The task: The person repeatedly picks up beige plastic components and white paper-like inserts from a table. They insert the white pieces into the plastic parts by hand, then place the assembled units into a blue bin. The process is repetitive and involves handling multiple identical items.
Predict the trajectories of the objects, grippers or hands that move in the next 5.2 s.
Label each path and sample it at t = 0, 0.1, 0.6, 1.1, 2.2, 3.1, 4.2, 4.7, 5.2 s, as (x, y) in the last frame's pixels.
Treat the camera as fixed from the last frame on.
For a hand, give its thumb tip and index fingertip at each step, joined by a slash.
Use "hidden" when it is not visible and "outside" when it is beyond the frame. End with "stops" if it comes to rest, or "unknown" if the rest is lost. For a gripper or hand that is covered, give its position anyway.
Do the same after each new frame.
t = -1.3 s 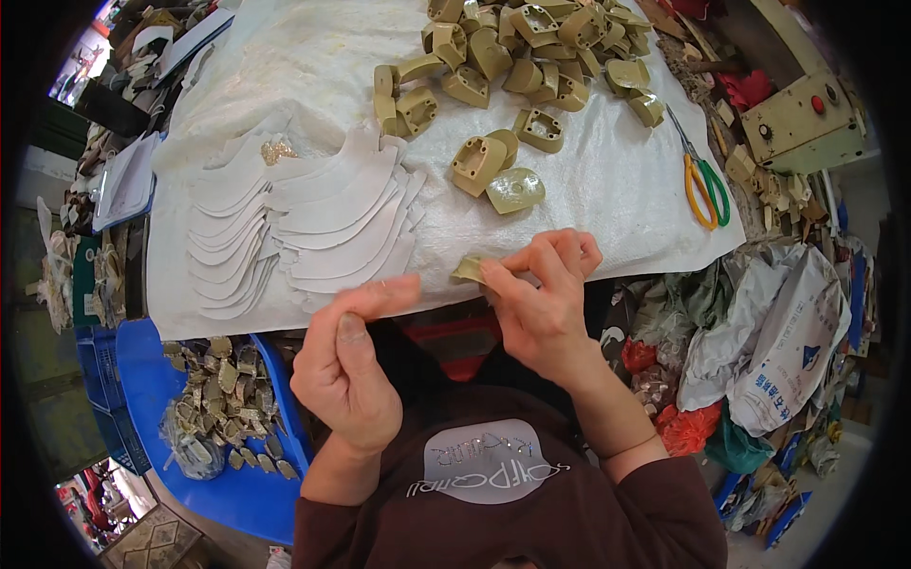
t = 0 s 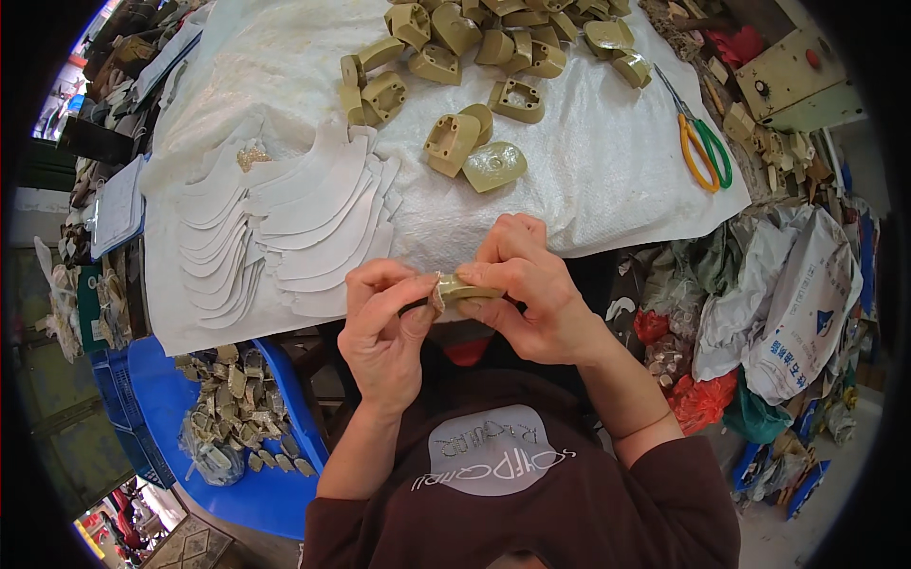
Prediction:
beige plastic heel block with glittery wrap: (463, 293) (465, 296) (458, 323) (421, 310) (469, 319) (462, 302) (455, 314) (448, 312) (441, 292)
left hand: (438, 309)/(426, 274) (440, 310)/(429, 282) (462, 321)/(448, 313) (421, 327)/(411, 339) (464, 334)/(459, 340) (464, 307)/(454, 296) (431, 323)/(435, 248) (422, 305)/(405, 237) (363, 297)/(399, 228)
right hand: (471, 312)/(459, 285) (475, 315)/(461, 289) (471, 333)/(457, 316) (485, 305)/(473, 274) (482, 325)/(454, 270) (465, 302)/(471, 285) (456, 313)/(441, 273) (456, 314)/(423, 283) (495, 274)/(436, 242)

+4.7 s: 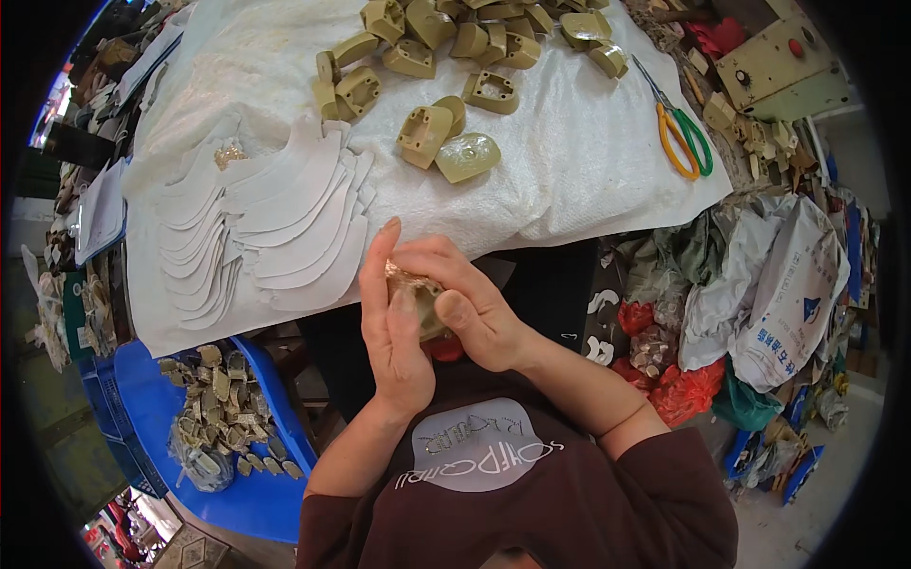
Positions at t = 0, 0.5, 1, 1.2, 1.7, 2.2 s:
beige plastic heel block with glittery wrap: (423, 303) (416, 284) (446, 281) (438, 293) (442, 294) (428, 282)
left hand: (396, 297)/(379, 229) (337, 290)/(373, 221) (461, 311)/(409, 241) (445, 320)/(418, 263) (456, 314)/(418, 273) (453, 287)/(410, 267)
right hand: (431, 305)/(397, 274) (469, 263)/(410, 234) (448, 279)/(441, 251) (457, 246)/(445, 260) (466, 250)/(440, 258) (462, 245)/(420, 238)

